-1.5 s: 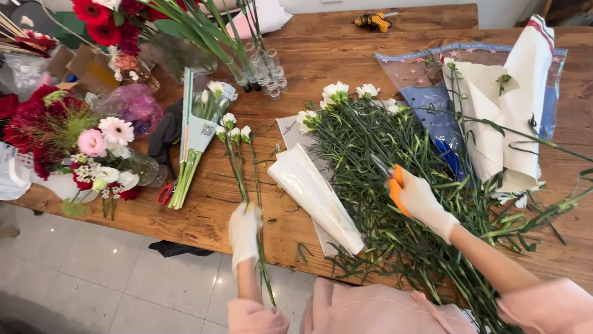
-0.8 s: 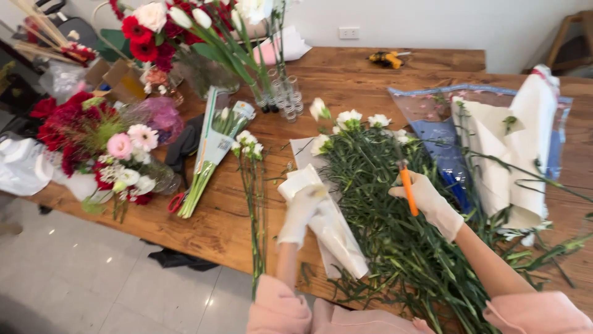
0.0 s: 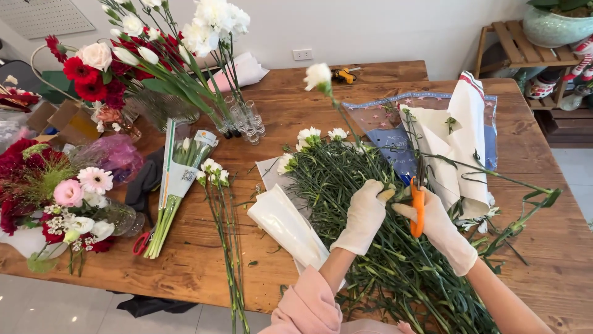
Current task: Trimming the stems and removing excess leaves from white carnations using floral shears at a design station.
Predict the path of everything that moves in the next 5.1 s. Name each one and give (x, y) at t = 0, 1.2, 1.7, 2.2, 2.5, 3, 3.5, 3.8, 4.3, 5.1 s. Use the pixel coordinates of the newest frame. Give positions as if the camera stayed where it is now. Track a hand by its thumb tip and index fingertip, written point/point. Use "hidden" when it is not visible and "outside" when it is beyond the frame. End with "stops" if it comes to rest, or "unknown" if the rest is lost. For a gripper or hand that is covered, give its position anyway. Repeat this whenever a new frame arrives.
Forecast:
orange-handled floral shears: (418, 197) (412, 194) (427, 198) (416, 202) (433, 186) (428, 209) (438, 238) (429, 230) (454, 190) (479, 151)
white carnation stem: (389, 184) (384, 180) (391, 186) (383, 189) (397, 186) (388, 189) (390, 206) (391, 206) (418, 182) (443, 140)
left hand: (391, 190)/(386, 190) (361, 144)/(335, 132) (333, 135)/(343, 132) (335, 135)/(340, 131) (396, 205)/(395, 180) (383, 174)/(386, 174) (408, 205)/(411, 206) (399, 212)/(400, 212) (415, 216)/(410, 201) (419, 204)/(419, 197)
right hand: (392, 211)/(400, 195) (393, 205)/(403, 197) (397, 208)/(408, 201) (392, 218)/(399, 209) (394, 202)/(405, 192) (404, 224)/(405, 213) (407, 244)/(412, 237) (402, 236)/(408, 229) (407, 199)/(423, 185) (424, 151)/(444, 134)

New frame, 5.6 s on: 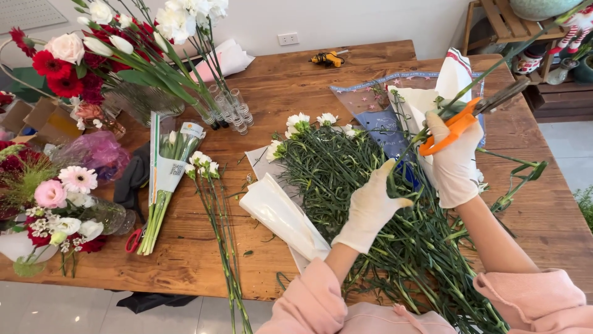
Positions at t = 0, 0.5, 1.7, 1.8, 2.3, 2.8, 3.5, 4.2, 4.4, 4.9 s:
orange-handled floral shears: (466, 117) (519, 93) (414, 265) (412, 264) (411, 238) (408, 245) (376, 171) (326, 57) (323, 62) (333, 100)
white carnation stem: (468, 93) (491, 87) (317, 196) (314, 193) (322, 193) (349, 193) (324, 187) (383, 157) (374, 154) (380, 172)
left hand: (415, 203)/(393, 160) (342, 201)/(347, 191) (324, 193)/(337, 196) (327, 194)/(340, 196) (349, 198)/(346, 186) (367, 209)/(354, 224) (322, 174)/(339, 173) (420, 176)/(428, 186) (352, 157)/(365, 156) (269, 103)/(269, 113)
right hand: (427, 115)/(446, 108) (475, 89)/(488, 85) (415, 242)/(391, 273) (411, 238)/(397, 274) (393, 245)/(398, 223) (390, 246)/(391, 232) unknown

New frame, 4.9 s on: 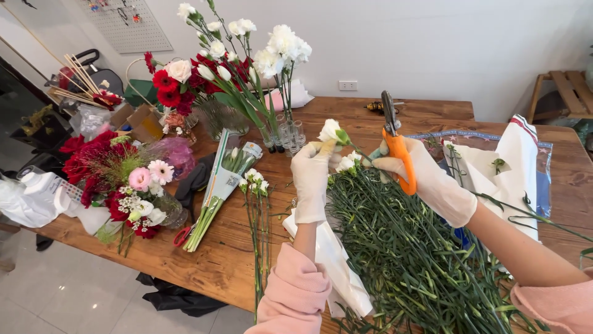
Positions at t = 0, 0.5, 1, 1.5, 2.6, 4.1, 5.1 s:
orange-handled floral shears: (396, 145) (392, 161) (374, 139) (409, 224) (442, 245) (444, 240) (488, 199)
white carnation stem: (431, 218) (425, 226) (405, 226) (240, 211) hidden hidden hidden
white carnation stem: hidden hidden hidden hidden (407, 227) (417, 236) (458, 229)
left hand: (336, 138)/(333, 146) (311, 154)/(316, 156) (433, 243)/(444, 237) (242, 196)/(249, 196) (380, 176)/(384, 170) (382, 196)/(394, 197) (428, 230)/(433, 231)
right hand: (371, 166)/(379, 155) (370, 181)/(378, 170) (354, 152)/(365, 146) (400, 229)/(408, 226) (417, 248)/(430, 246) (419, 248)/(430, 239) (444, 201)/(459, 196)

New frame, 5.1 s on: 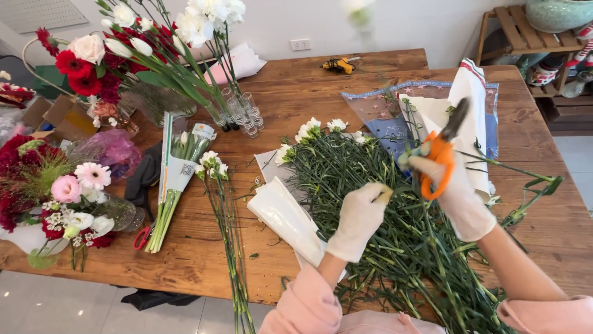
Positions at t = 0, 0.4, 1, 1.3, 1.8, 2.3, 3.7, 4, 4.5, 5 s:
orange-handled floral shears: (442, 151) (451, 134) (441, 111) (461, 95) (476, 86) (477, 84) (517, 68) (480, 76) (409, 234) (431, 230)
white carnation stem: (417, 186) (417, 154) (415, 113) (429, 109) (445, 92) (442, 110) (475, 86) (444, 100) (334, 181) (318, 191)
left hand: (388, 191)/(393, 191) (414, 185)/(417, 184) (409, 155)/(408, 152) (379, 176)/(395, 175) (372, 175)/(387, 201) (405, 201)/(403, 201) (377, 203)/(385, 211) (408, 207)/(395, 172) (348, 176)/(360, 188) (321, 181)/(335, 188)
right hand: (401, 160)/(415, 153) (407, 144)/(425, 136) (403, 126)/(423, 119) (420, 109)/(442, 98) (436, 97)/(458, 92) (442, 88)/(466, 83) (477, 59)/(505, 53) (439, 72)/(461, 65) (405, 243)/(412, 231) (427, 234)/(425, 228)

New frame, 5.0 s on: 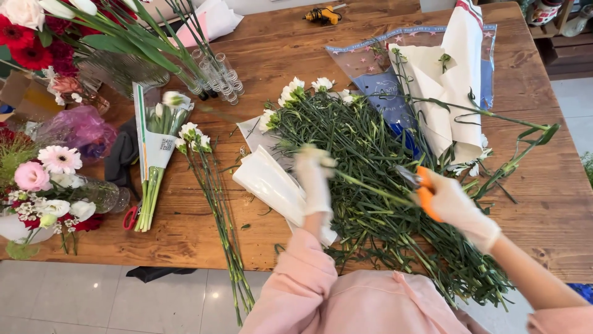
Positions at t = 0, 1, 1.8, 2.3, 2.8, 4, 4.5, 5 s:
orange-handled floral shears: (422, 188) (399, 224) (400, 165) (417, 173) (415, 169) (436, 128) (437, 92) (449, 52)
white carnation stem: (304, 158) (263, 169) (213, 208) hidden hidden hidden hidden hidden
white carnation stem: hidden hidden (369, 148) (373, 126) (376, 136) (395, 127) (404, 95) (416, 59)
left hand: (306, 147)/(322, 153) (271, 165)/(282, 167) (251, 199)/(247, 199) (363, 90)/(345, 78) (344, 99)/(350, 100) (397, 123)/(405, 127) (425, 132)/(418, 137) (391, 144)/(383, 142)
right hand: (418, 193)/(416, 187) (382, 225)/(394, 231) (400, 170)/(397, 160) (409, 178)/(410, 161) (396, 178)/(408, 154) (407, 132)/(418, 127) (405, 102)/(414, 90) (403, 63)/(416, 36)

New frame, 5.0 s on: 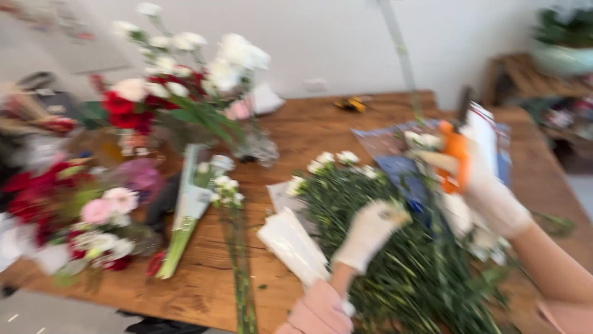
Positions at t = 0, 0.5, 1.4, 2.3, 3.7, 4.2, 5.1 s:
orange-handled floral shears: (454, 148) (442, 147) (422, 258) (419, 286) (422, 229) (430, 229) (423, 225)
white carnation stem: (424, 153) (416, 151) (321, 214) (253, 269) (234, 302) stops
white carnation stem: hidden hidden hidden hidden (384, 208) (399, 218) (399, 223)
left hand: (408, 220)/(402, 217) (401, 196)/(408, 195) (312, 201)/(324, 202) (267, 247)/(266, 240) (378, 195)/(381, 194) (381, 183)/(377, 181) (397, 190)/(389, 195)
right hand: (416, 153)/(427, 134) (403, 155)/(418, 151) (403, 260)/(408, 252) (399, 287)/(406, 289) (397, 236)/(404, 231) (406, 236)/(415, 226) (401, 229)/(416, 222)

